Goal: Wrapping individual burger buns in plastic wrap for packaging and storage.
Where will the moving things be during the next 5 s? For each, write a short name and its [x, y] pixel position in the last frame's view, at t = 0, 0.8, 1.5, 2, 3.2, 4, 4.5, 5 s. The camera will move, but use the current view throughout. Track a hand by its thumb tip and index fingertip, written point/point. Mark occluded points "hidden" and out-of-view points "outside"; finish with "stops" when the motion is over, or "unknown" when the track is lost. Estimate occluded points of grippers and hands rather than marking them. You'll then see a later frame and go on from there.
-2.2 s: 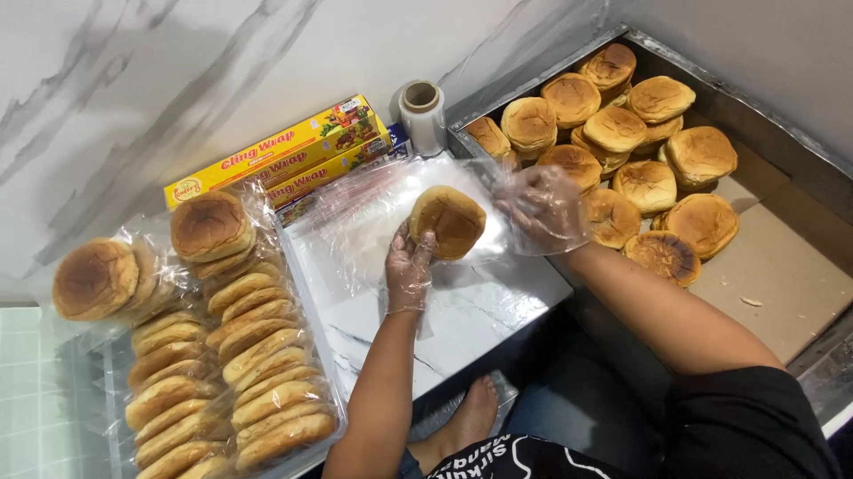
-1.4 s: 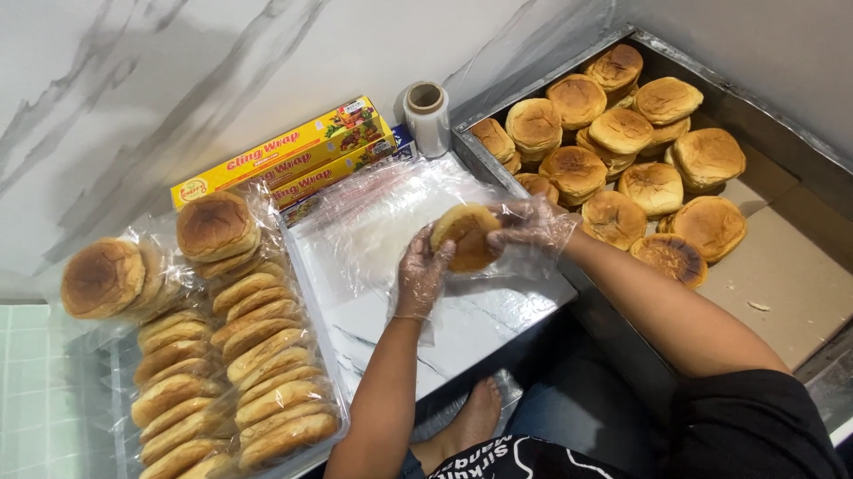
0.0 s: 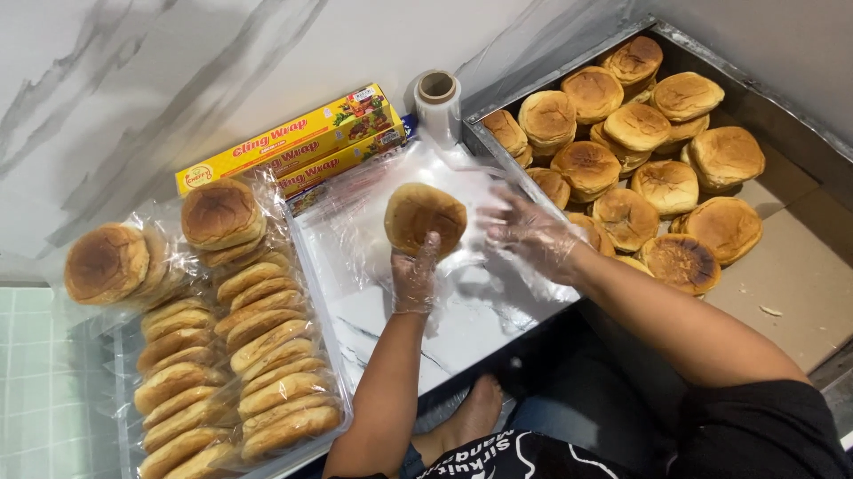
burger bun in clear plastic wrapper: [425, 221] [481, 260] [495, 281] [493, 284] [495, 267] [491, 254] [486, 252] [457, 248]
left hand: [436, 234]/[413, 213] [429, 266]/[448, 250] [455, 273]/[461, 271] [463, 278]/[470, 286] [450, 278]/[478, 266] [435, 242]/[440, 221] [439, 230]/[445, 227] [406, 227]/[424, 227]
right hand: [485, 234]/[494, 183] [533, 216]/[519, 228] [554, 237]/[547, 228] [552, 240]/[521, 250] [575, 237]/[521, 231] [535, 211]/[519, 214] [483, 214]/[474, 218] [486, 215]/[485, 207]

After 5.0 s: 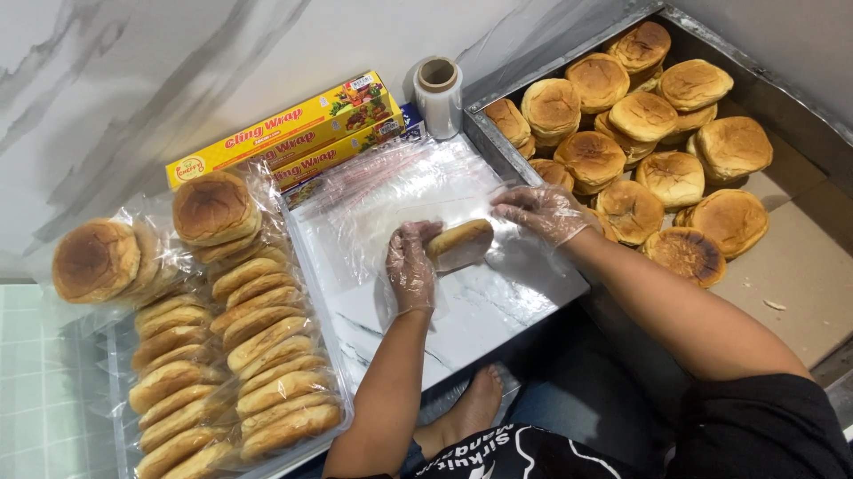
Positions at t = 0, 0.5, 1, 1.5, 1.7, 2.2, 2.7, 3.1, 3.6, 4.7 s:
burger bun in clear plastic wrapper: [460, 243] [475, 228] [480, 235] [484, 240] [485, 244] [468, 252] [482, 222] [474, 235] [491, 249] [458, 231]
left hand: [407, 222]/[425, 221] [426, 221]/[433, 218] [419, 222]/[445, 232] [442, 233]/[436, 254] [447, 237]/[437, 254] [438, 245]/[430, 258] [452, 234]/[403, 201] [481, 243]/[475, 229] [497, 250]/[485, 252] [454, 229]/[447, 225]
right hand: [490, 210]/[488, 201] [507, 189]/[505, 195] [512, 186]/[516, 201] [522, 212]/[512, 182] [526, 223]/[511, 188] [472, 282]/[456, 251] [479, 232]/[485, 196] [474, 231]/[475, 217] [516, 185]/[511, 205] [481, 274]/[468, 235]

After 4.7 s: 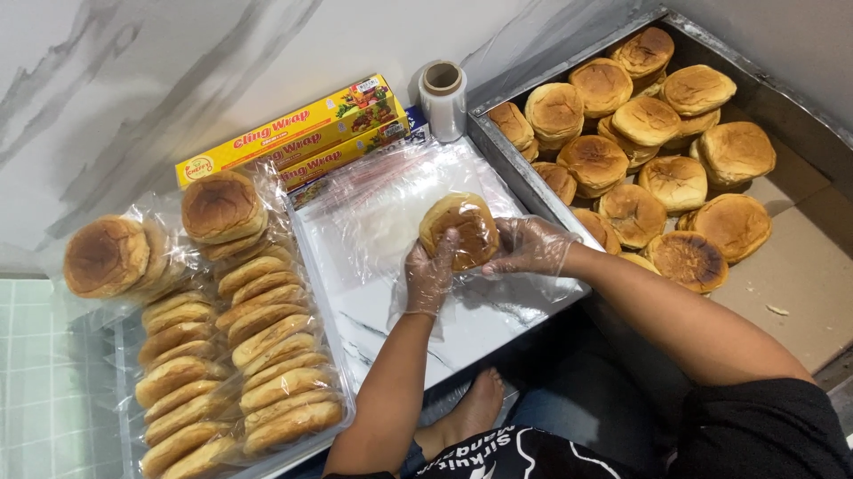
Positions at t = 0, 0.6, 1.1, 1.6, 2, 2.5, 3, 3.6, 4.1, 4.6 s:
burger bun in clear plastic wrapper: [458, 232] [432, 227] [357, 294] [155, 339] [154, 328] stops
left hand: [455, 229]/[448, 225] [422, 229]/[430, 224] [344, 329]/[345, 315] [143, 364]/[160, 357] [158, 339]/[166, 340] [162, 453]/[73, 427] [457, 238]/[444, 217] [448, 238]/[422, 224] [440, 243]/[423, 224] [412, 242]/[417, 217]
right hand: [481, 274]/[469, 236] [505, 253]/[489, 220] [505, 251]/[485, 223] [502, 254]/[485, 225] [501, 254]/[483, 228] [500, 252]/[484, 235] [504, 221]/[493, 205] stops

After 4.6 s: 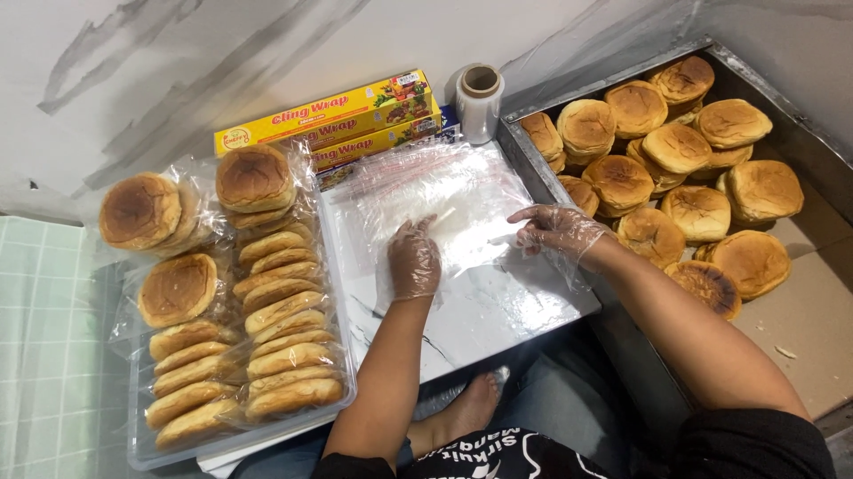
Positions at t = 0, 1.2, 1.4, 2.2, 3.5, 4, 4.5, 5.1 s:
clear plastic bag: [433, 216] [466, 233] [467, 233] [467, 231] [472, 230] [475, 209] [497, 214] [520, 232]
left hand: [427, 240]/[436, 216] [498, 259]/[493, 263] [499, 261]/[493, 262] [503, 256]/[496, 254] [505, 266]/[498, 265] [496, 283]/[494, 270] [490, 274]/[488, 269] [471, 239]/[472, 249]
right hand: [523, 235]/[512, 218] [532, 206]/[514, 203] [526, 210]/[511, 200] [521, 216]/[510, 207] [523, 227]/[514, 216] [539, 204]/[534, 182] [542, 217]/[548, 166] [549, 230]/[548, 202]

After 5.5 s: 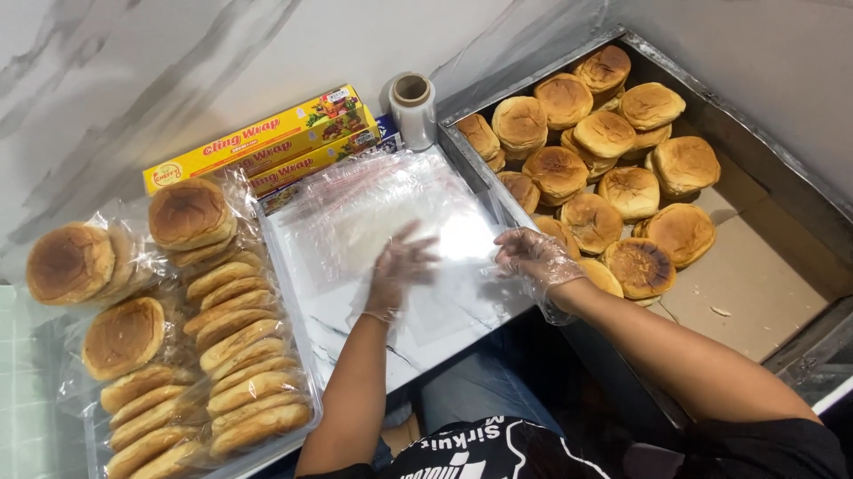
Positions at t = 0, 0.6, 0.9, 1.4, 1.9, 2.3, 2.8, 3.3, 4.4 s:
clear plastic bag: [467, 253] [461, 257] [457, 254] [455, 259] [451, 257] [442, 263] [438, 266] [434, 262] [441, 246]
left hand: [387, 244]/[414, 222] [435, 250]/[425, 236] [425, 241]/[416, 226] [430, 246]/[416, 226] [469, 288]/[464, 242] [435, 261]/[435, 241] [446, 272]/[438, 273] [459, 284]/[455, 276] [466, 276]/[467, 265]
right hand: [500, 266]/[497, 241] [496, 254]/[493, 228] [494, 253]/[500, 210] [485, 251]/[478, 241] [488, 216]/[466, 209] [435, 278]/[432, 205] [447, 271]/[441, 259] [434, 292]/[419, 249] [440, 245]/[433, 214]

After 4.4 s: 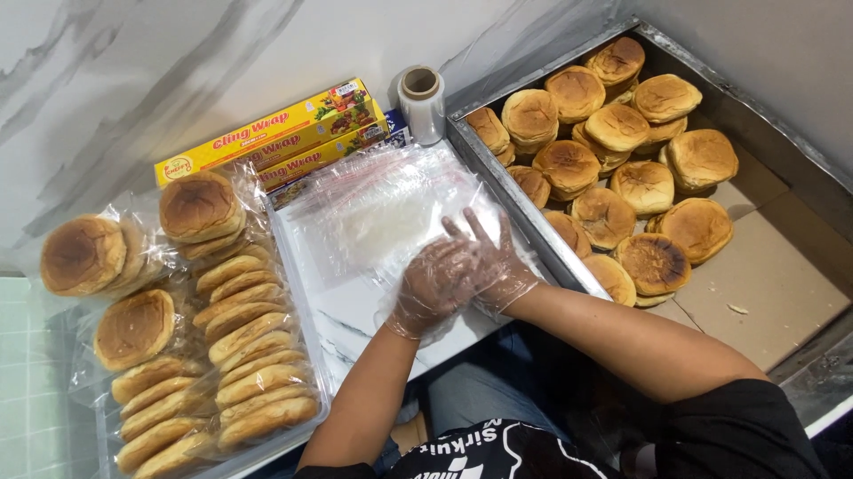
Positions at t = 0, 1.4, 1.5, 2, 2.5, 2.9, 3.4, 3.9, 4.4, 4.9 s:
clear plastic bag: [450, 242] [435, 253] [435, 253] [435, 252] [434, 246] [446, 246] [452, 253] [453, 245] [446, 256] [447, 258]
golden squarish burger bun: [702, 156] [703, 159] [702, 158] [619, 113] [460, 278] [467, 239] [457, 236] [452, 219] [445, 238] [443, 243]
left hand: [475, 272]/[477, 261] [414, 245]/[410, 224] [414, 245]/[409, 223] [415, 244]/[410, 222] [418, 240]/[419, 216] [429, 251]/[440, 226] [465, 270]/[469, 235] [488, 335]/[501, 280] [391, 230]/[386, 211] [442, 242]/[431, 229]
right hand: [449, 242]/[443, 210] [705, 163]/[740, 152] [700, 160]/[736, 152] [639, 143]/[657, 122] [471, 276]/[469, 258] [482, 246]/[478, 234] [464, 245]/[464, 237] [469, 228]/[470, 216] [463, 245]/[474, 216] [471, 256]/[471, 229]

